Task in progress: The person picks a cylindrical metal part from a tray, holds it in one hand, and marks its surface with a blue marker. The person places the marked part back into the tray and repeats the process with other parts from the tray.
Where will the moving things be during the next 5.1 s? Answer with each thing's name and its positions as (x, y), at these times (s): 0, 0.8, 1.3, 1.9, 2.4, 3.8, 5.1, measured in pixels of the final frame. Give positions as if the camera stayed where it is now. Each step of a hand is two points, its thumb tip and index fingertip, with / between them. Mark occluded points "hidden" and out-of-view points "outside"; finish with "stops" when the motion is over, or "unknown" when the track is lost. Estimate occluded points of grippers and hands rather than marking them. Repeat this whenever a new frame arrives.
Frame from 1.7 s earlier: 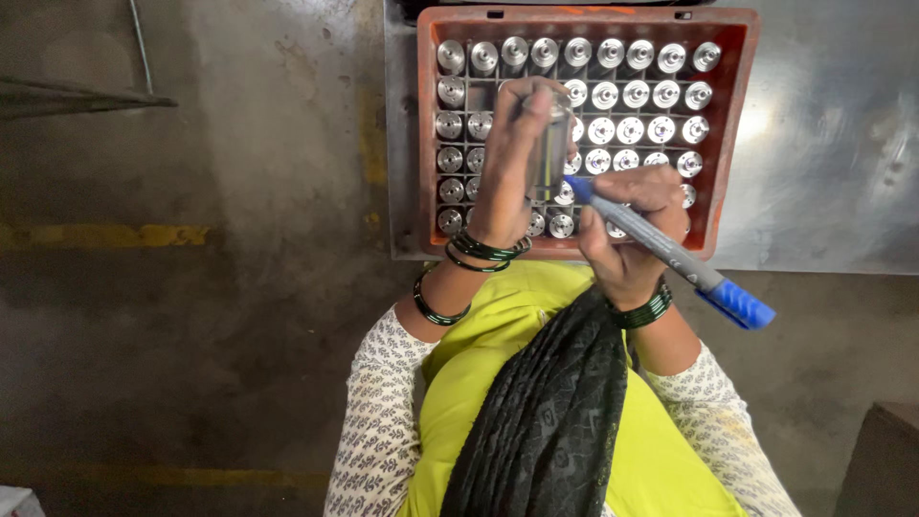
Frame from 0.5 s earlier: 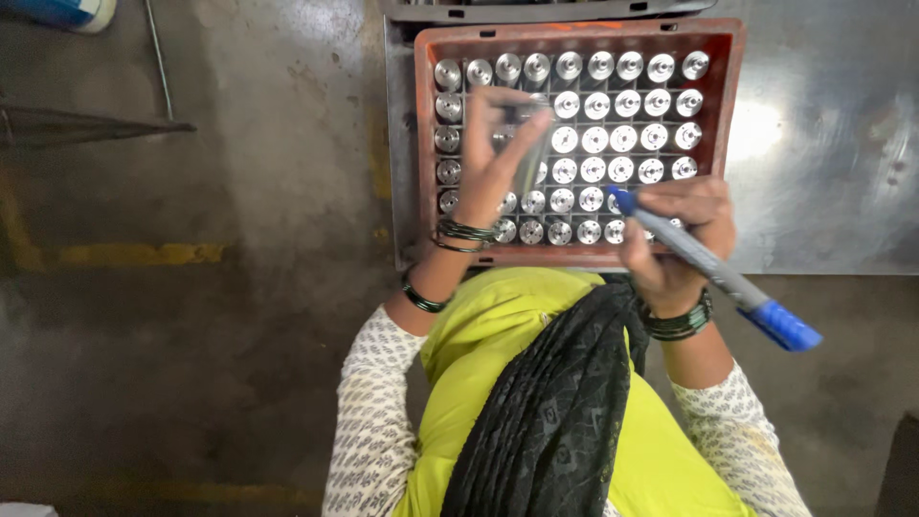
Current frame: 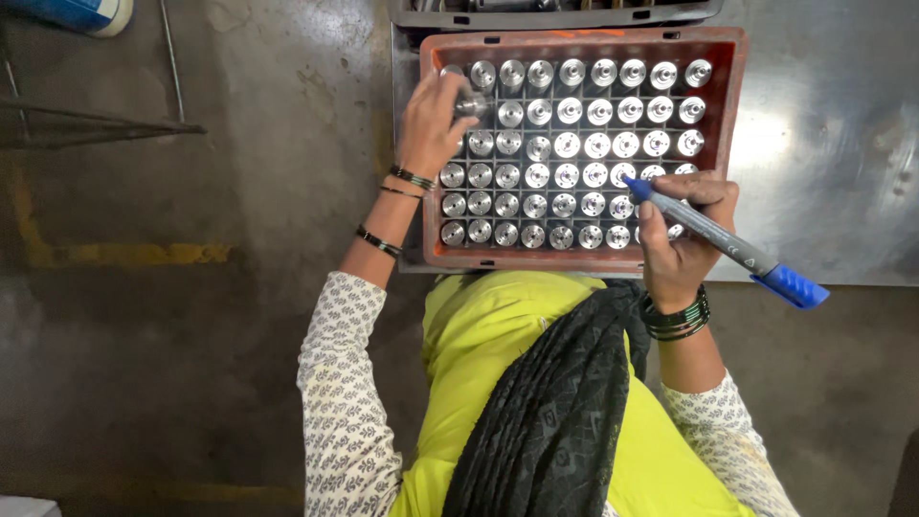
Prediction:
blue marker: (724, 241) (725, 223) (722, 222) (654, 254) (646, 267) (702, 246) (678, 260)
cylindrical metal part: (454, 112) (457, 112) (463, 80) (536, 174) (547, 186) (457, 118) (450, 111)
cylindrical metal part: (452, 143) (452, 143) (452, 143) (452, 143) (452, 143) (452, 143) (513, 167)
left hand: (488, 112)/(471, 78) (474, 114)/(471, 70) (470, 106)/(428, 61) (528, 133)/(549, 137) (533, 136)/(563, 146) (452, 134)/(471, 118) (491, 132)/(522, 132)
right hand: (645, 200)/(670, 189) (653, 188)/(674, 182) (646, 191)/(667, 182) (584, 217)/(605, 203) (582, 221)/(598, 208) (629, 211)/(654, 205) (591, 228)/(618, 214)

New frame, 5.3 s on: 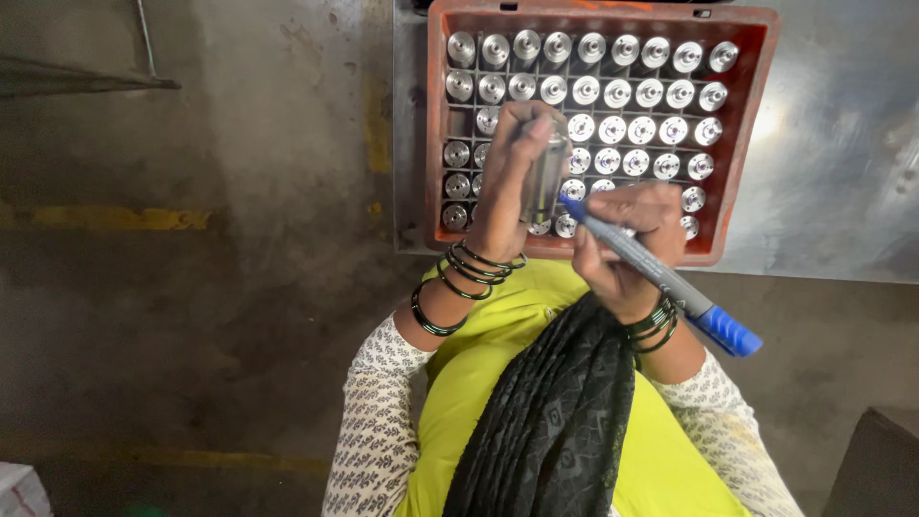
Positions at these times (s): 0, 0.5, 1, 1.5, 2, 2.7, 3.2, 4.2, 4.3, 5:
blue marker: (659, 274) (669, 290) (633, 297) (592, 154) (545, 127) (645, 292) (635, 303) (639, 173) (601, 154) (612, 216)
cylindrical metal part: (546, 172) (564, 188) (550, 181) (461, 127) (454, 122) stops
cylindrical metal part: (488, 121) (488, 121) (488, 121) (488, 121) (510, 120) (521, 181) (525, 187) (493, 137) (494, 126) (487, 123)
left hand: (537, 129)/(549, 125) (553, 131)/(579, 140) (533, 125)/(553, 128) (473, 143)/(477, 114) (457, 120)/(456, 96) (522, 138)/(547, 134) (511, 133)/(546, 142) (507, 145)/(504, 109) (504, 139)/(506, 105) (497, 93)/(543, 110)
right hand: (586, 220)/(605, 211) (604, 223)/(622, 214) (575, 234)/(591, 231) (548, 123)/(563, 108) (478, 117)/(520, 81) (573, 243)/(593, 220) (568, 231)/(589, 225) (611, 119)/(624, 107) (554, 112)/(570, 99) (536, 192)/(593, 150)

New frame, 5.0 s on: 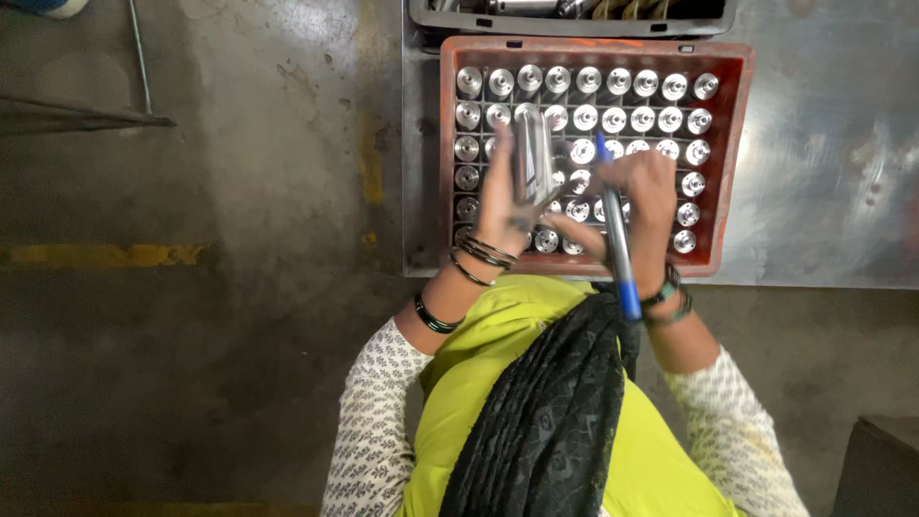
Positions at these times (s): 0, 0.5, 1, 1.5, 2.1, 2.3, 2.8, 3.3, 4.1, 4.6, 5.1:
blue marker: (617, 230) (664, 282) (656, 284) (656, 280) (630, 191) (598, 166) (594, 143) (669, 258) (649, 290) (644, 297) (643, 197)
cylindrical metal part: (531, 155) (548, 193) (553, 197) (561, 203) (527, 158) (519, 153) stops
cylindrical metal part: (552, 153) (552, 153) (552, 153) (552, 153) (552, 153) (552, 153) (563, 144) (546, 188) (553, 206) (557, 197) (530, 161)
left hand: (501, 121)/(544, 136) (543, 151)/(557, 151) (537, 148)/(566, 155) (541, 143)/(572, 157) (532, 172)/(536, 142) (523, 173)/(536, 148) (518, 129)/(511, 112) (531, 142)/(556, 150) (538, 151)/(566, 163) (549, 145)/(563, 150) (547, 170)/(555, 136)
right hand: (544, 210)/(596, 170) (588, 241)/(606, 221) (583, 228)/(602, 220) (588, 231)/(607, 222) (607, 147)/(618, 137) (563, 137)/(579, 126) (527, 129)/(583, 99) (640, 218)/(668, 193) (582, 243)/(599, 227) (584, 247)/(594, 239) (604, 156)/(624, 145)

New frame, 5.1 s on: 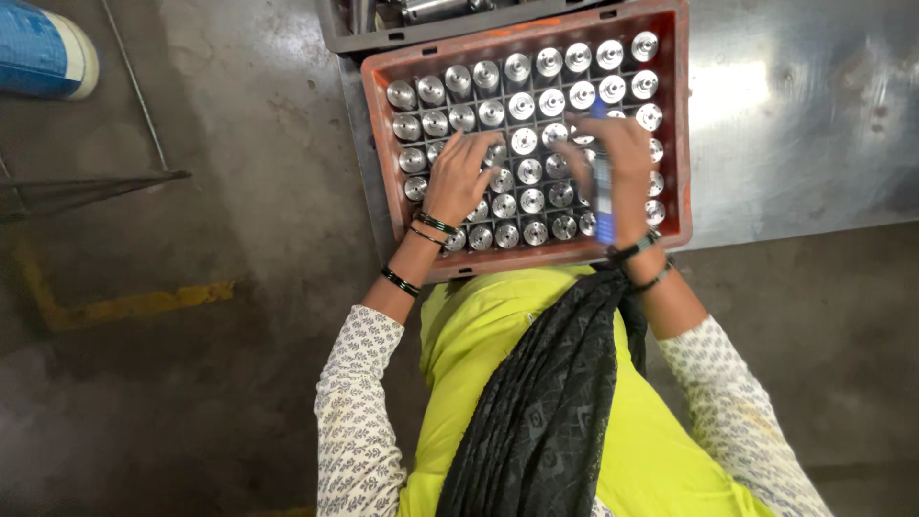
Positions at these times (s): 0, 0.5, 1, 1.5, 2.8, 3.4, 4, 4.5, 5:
blue marker: (602, 172) (571, 135) (652, 245) (624, 281) (654, 150) (620, 166) (656, 259) (654, 257) (638, 273)
cylindrical metal part: (524, 141) (530, 133) (521, 176) (514, 193) (521, 148) hidden hidden hidden hidden
cylindrical metal part: (554, 136) (554, 136) (554, 136) (554, 136) (554, 136) (545, 134) (531, 190) (534, 195) (537, 195)
left hand: (512, 159)/(510, 124) (481, 121)/(487, 108) (500, 129)/(532, 135) (494, 143)/(525, 144) (527, 162)/(536, 131) (489, 112)/(516, 111) (523, 142)/(547, 146) (514, 140)/(551, 149) (515, 136)/(549, 147)
right hand: (555, 138)/(573, 123) (504, 136)/(544, 89) (614, 225)/(647, 182) (552, 231)/(569, 207) (612, 119)/(628, 102) (548, 132)/(609, 128) (579, 220)/(597, 198) (575, 213)/(586, 196) (570, 229)/(580, 216)

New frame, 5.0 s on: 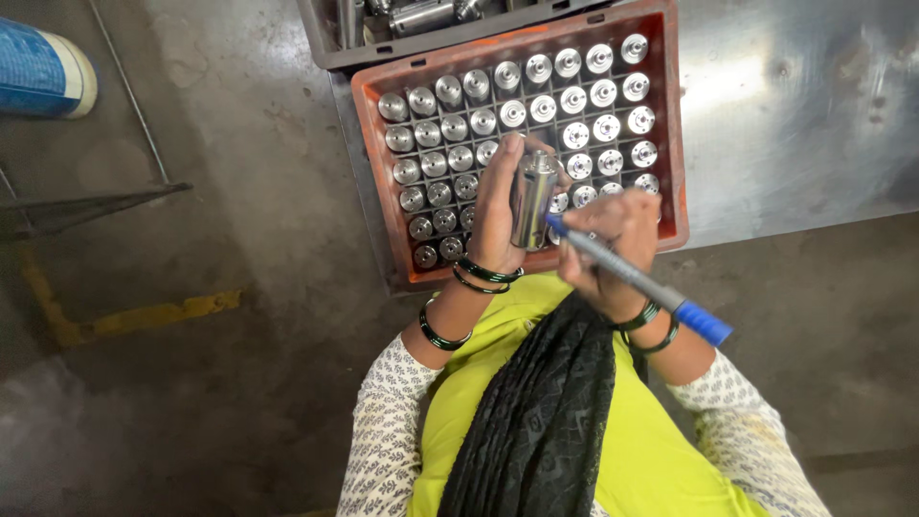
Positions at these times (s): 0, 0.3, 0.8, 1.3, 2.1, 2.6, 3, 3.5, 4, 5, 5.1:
blue marker: (636, 277) (686, 226) (594, 153) (620, 175) (675, 256) (654, 271) (641, 269) (719, 254) (768, 189) (703, 151) (661, 136)
cylindrical metal part: (533, 201) (543, 151) (541, 143) hidden hidden hidden hidden hidden hidden (546, 138) (546, 138)
cylindrical metal part: (576, 135) (576, 135) (576, 135) (552, 134) (536, 189) (540, 189) (529, 184) (545, 190) (568, 190) (571, 133) (571, 133)
left hand: (508, 144)/(543, 153) (560, 159)/(539, 132) (550, 165)/(558, 134) (496, 116)/(537, 115) (518, 142)/(560, 147) (522, 141)/(556, 140) (501, 131)/(535, 137) (523, 133)/(560, 145) (562, 153)/(565, 142) (572, 156)/(595, 139) (566, 151)/(593, 133)
right hand: (567, 234)/(575, 221) (627, 180)/(650, 162) (568, 137)/(579, 111) (547, 148)/(597, 126) (588, 222)/(608, 208) (577, 225)/(596, 212) (563, 222)/(574, 210) (627, 208)/(654, 196) (704, 147)/(733, 136) (674, 111)/(679, 100) (629, 118)/(643, 96)

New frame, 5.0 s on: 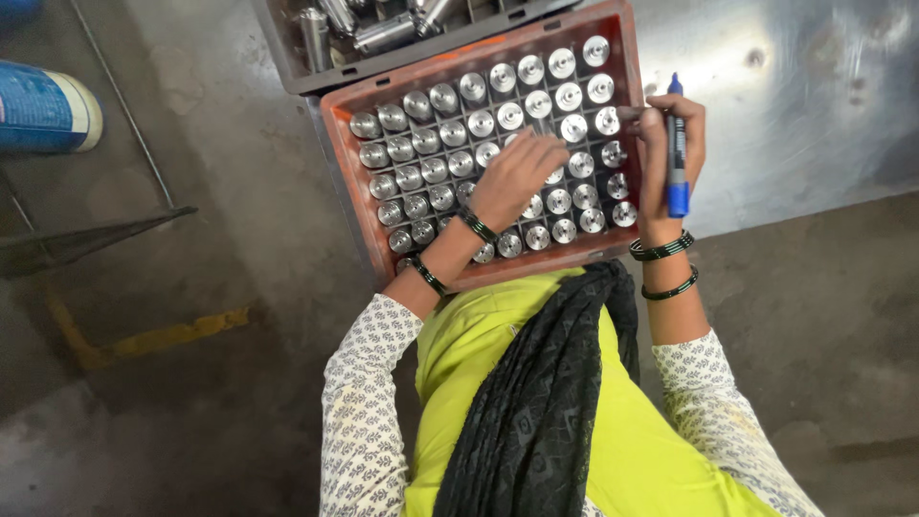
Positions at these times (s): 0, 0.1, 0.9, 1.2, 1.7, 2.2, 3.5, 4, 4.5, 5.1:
blue marker: (676, 146) (634, 134) (615, 194) (667, 249) (646, 251) (619, 301) (767, 160) (600, 136) (684, 197) (761, 223)
cylindrical metal part: (573, 128) (573, 128) (535, 167) (542, 208) (493, 205) (500, 222) (582, 149) (567, 132) hidden hidden
cylindrical metal part: (609, 121) (609, 121) (609, 121) (609, 121) (609, 121) (609, 121) (609, 121) (597, 138) (585, 155) (602, 165)
left hand: (550, 159)/(570, 141) (544, 154)/(568, 135) (481, 134)/(532, 135) (507, 159)/(546, 162) (482, 160)/(501, 157) (498, 176)/(521, 178) (593, 164)/(586, 128) (574, 143)/(566, 114) (548, 120)/(599, 121) (564, 127)/(610, 121)
right hand: (644, 108)/(649, 98) (601, 118)/(613, 96) (543, 196)/(597, 175) (666, 247)/(672, 194) (581, 226)/(600, 201) (546, 253)/(552, 239) (727, 121)/(733, 112) (594, 117)/(581, 102) (608, 204)/(651, 165) (658, 195)/(678, 177)

